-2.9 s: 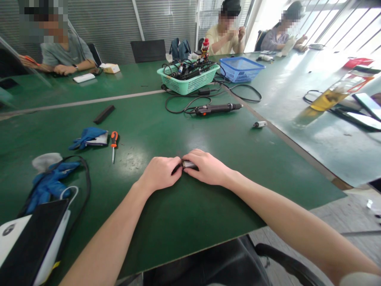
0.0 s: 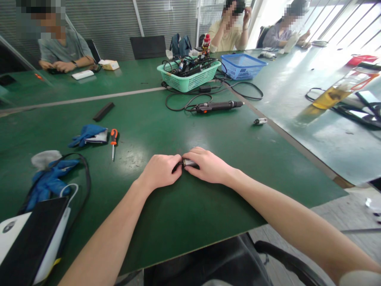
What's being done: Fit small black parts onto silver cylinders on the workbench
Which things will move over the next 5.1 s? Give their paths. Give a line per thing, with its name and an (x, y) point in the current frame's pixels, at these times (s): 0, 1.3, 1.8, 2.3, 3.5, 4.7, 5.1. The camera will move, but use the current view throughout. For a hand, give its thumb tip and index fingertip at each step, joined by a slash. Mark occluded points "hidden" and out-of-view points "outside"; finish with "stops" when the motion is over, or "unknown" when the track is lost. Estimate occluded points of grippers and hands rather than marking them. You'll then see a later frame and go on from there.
right hand: (187, 167)/(182, 161) (187, 167)/(182, 161) (187, 167)/(183, 161) (189, 169)/(184, 162) (188, 168)/(183, 162) (189, 162)/(182, 161) (229, 121)/(224, 120)

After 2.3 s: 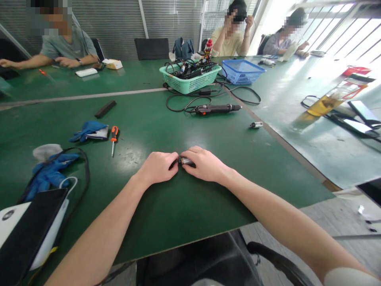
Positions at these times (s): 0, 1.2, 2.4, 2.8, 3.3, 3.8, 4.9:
silver cylinder with black end: (186, 160) (185, 160) hidden hidden hidden hidden (181, 154)
silver cylinder with black end: (257, 125) (257, 125) (257, 125) (250, 123) (242, 122) hidden (178, 143)
small black part: (175, 163) (175, 163) (171, 161) (171, 158) (170, 156) (169, 153) (171, 152)
left hand: (176, 163)/(174, 165) (176, 164)/(174, 165) (178, 163)/(170, 163) (176, 163)/(169, 163) (175, 161)/(169, 162) (165, 156)/(168, 156) (171, 153)/(171, 154)
right hand: (185, 165)/(181, 159) (184, 165)/(180, 160) (185, 160)/(179, 158) (225, 123)/(221, 122) (246, 126)/(242, 125) (181, 157)/(177, 147) (185, 158)/(179, 146)

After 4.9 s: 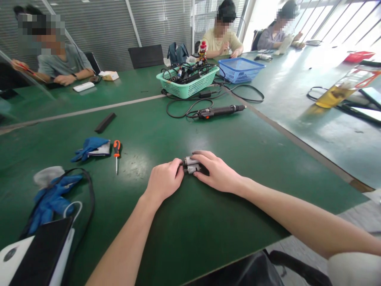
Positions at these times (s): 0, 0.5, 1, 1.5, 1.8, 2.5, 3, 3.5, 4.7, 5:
silver cylinder with black end: (192, 168) (191, 168) (194, 169) (200, 173) stops
small black part: (181, 166) (181, 167) hidden hidden hidden (186, 177) stops
left hand: (181, 168)/(181, 168) (179, 170)/(181, 171) (182, 172)/(188, 158) (182, 171)/(189, 158) (182, 171)/(189, 158) (188, 179)/(189, 178) stops
right hand: (197, 173)/(189, 159) (199, 173)/(189, 156) (199, 173)/(191, 164) (203, 177)/(199, 173) (202, 177)/(198, 172) (198, 181)/(196, 175) stops

